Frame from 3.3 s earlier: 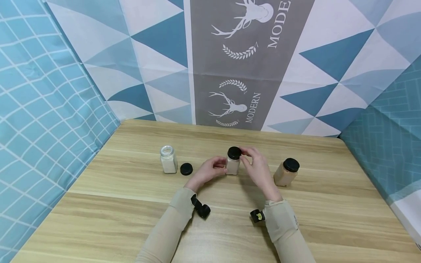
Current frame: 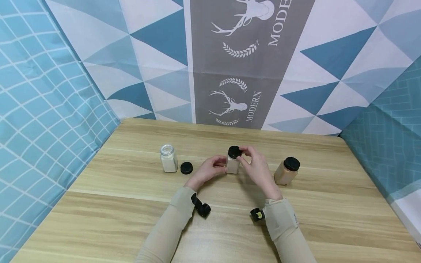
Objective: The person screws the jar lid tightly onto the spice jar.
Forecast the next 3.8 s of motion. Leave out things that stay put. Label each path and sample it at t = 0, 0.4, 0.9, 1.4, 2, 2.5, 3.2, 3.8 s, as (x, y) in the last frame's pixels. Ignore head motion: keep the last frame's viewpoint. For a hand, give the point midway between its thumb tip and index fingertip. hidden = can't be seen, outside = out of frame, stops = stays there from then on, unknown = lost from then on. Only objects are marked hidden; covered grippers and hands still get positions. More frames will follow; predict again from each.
left hand: (224, 164) (225, 165) (225, 164) (225, 164) (225, 164) (225, 164) (223, 163) (210, 173)
right hand: (235, 154) (236, 152) (233, 152) (233, 153) (232, 153) (232, 153) (232, 151) (226, 153)

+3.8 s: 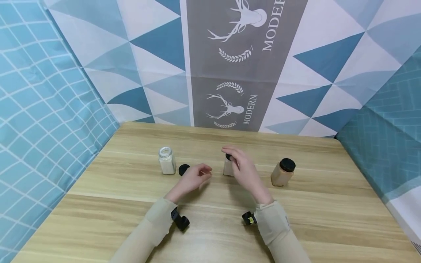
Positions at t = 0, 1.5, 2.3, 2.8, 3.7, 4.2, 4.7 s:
black jar lid: (184, 170) (183, 171) (183, 170) (182, 167) (181, 149) (168, 148) (164, 151)
left hand: (207, 174) (157, 172) (159, 165) stops
right hand: (223, 154) (177, 168) (177, 169) (177, 166) (175, 149) (162, 147) (156, 150)

